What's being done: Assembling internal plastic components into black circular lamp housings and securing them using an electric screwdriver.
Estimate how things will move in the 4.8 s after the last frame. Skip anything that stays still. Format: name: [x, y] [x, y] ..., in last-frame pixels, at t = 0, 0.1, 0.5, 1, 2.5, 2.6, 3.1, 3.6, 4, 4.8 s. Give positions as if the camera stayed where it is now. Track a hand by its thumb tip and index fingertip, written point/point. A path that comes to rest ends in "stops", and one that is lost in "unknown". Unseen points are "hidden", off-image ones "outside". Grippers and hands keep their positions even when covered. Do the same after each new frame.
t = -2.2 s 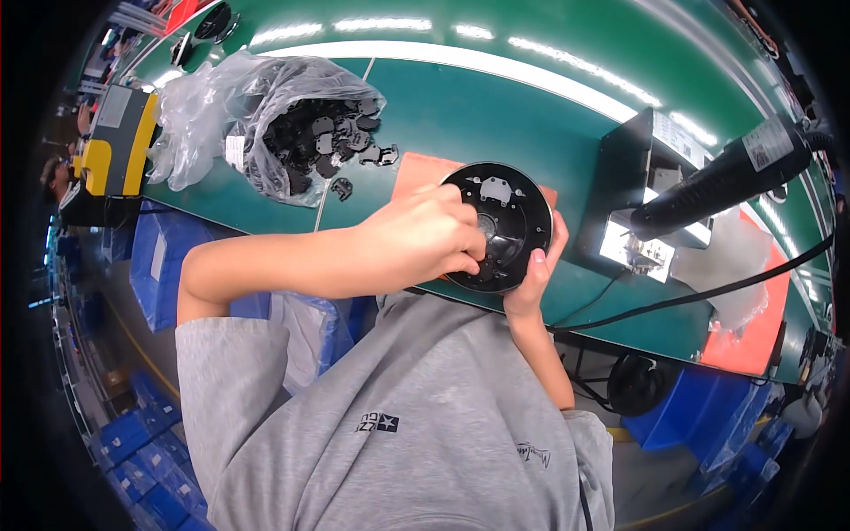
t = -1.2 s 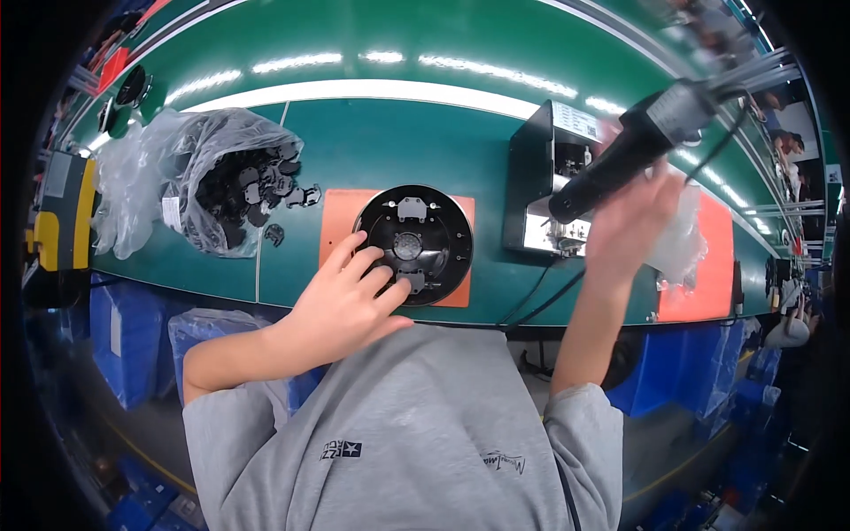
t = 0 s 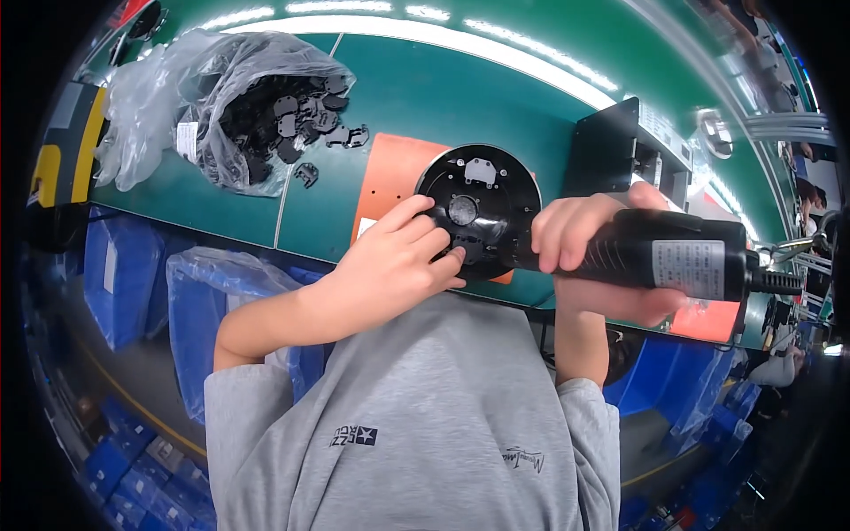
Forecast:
black electric screwdriver: [637, 250] [631, 246] [616, 234] [699, 304] [604, 226] [602, 227] [708, 302] [695, 316] [622, 269] [603, 259]
right hand: [688, 337]/[647, 179] [683, 324]/[634, 165] [660, 303]/[586, 175] [728, 363]/[735, 268] [650, 304]/[557, 156] [641, 308]/[539, 164] [740, 363]/[744, 262] [732, 394]/[747, 279] [660, 362]/[592, 214] [655, 345]/[565, 200]

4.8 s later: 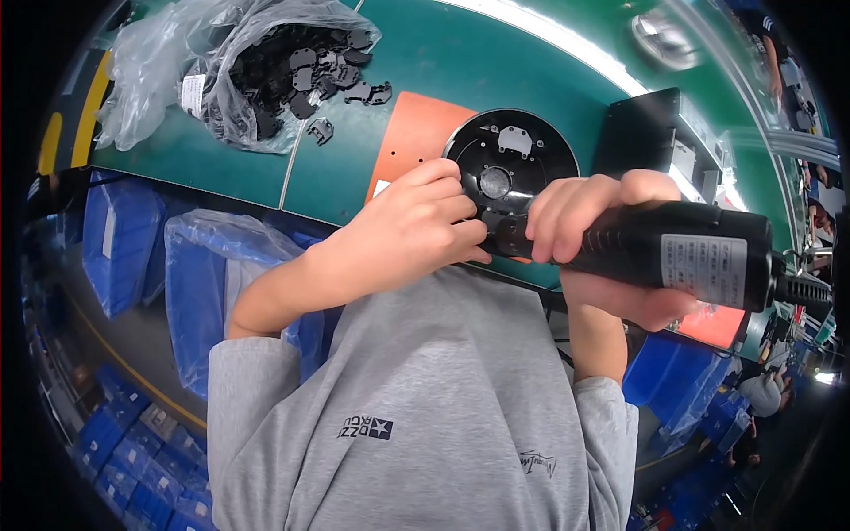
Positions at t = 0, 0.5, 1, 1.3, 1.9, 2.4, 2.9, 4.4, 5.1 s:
black electric screwdriver: [644, 248] [651, 223] [737, 307] [723, 280] [730, 250] [715, 275] [678, 261] [729, 324] [738, 313]
left hand: [470, 260]/[468, 236] [480, 258]/[465, 240] [469, 254]/[473, 232] [469, 255]/[473, 230] [468, 258]/[473, 231] [467, 255]/[472, 231] [476, 256]/[465, 239] [472, 247]/[478, 219] [472, 256]/[471, 234]
right hand: [696, 344]/[633, 178] [686, 309]/[578, 161] [755, 361]/[766, 267] [742, 330]/[739, 237] [769, 282]/[736, 204] [745, 337]/[741, 240] [727, 355]/[698, 174] [731, 375]/[747, 290] [749, 394]/[775, 264]

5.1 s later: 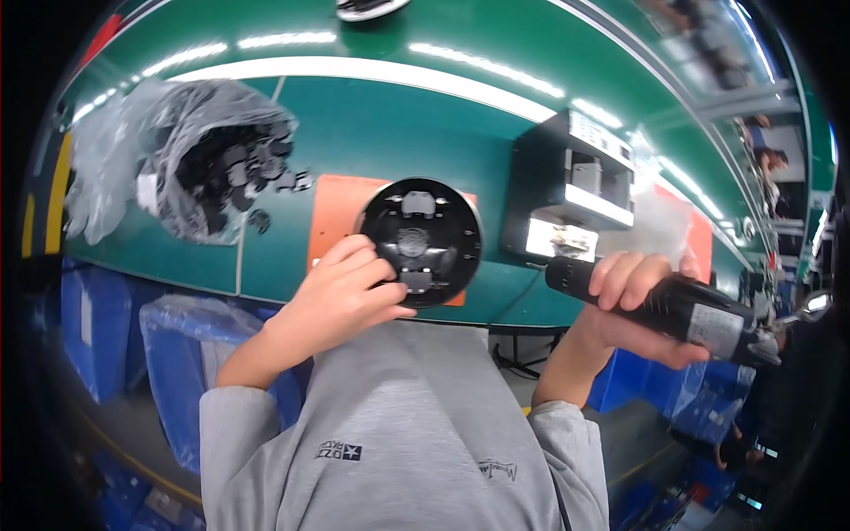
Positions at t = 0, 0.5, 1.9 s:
black electric screwdriver: [657, 303] [549, 179] [646, 279]
right hand: [697, 371]/[686, 245] [625, 234]/[519, 108] [681, 333]/[660, 243]

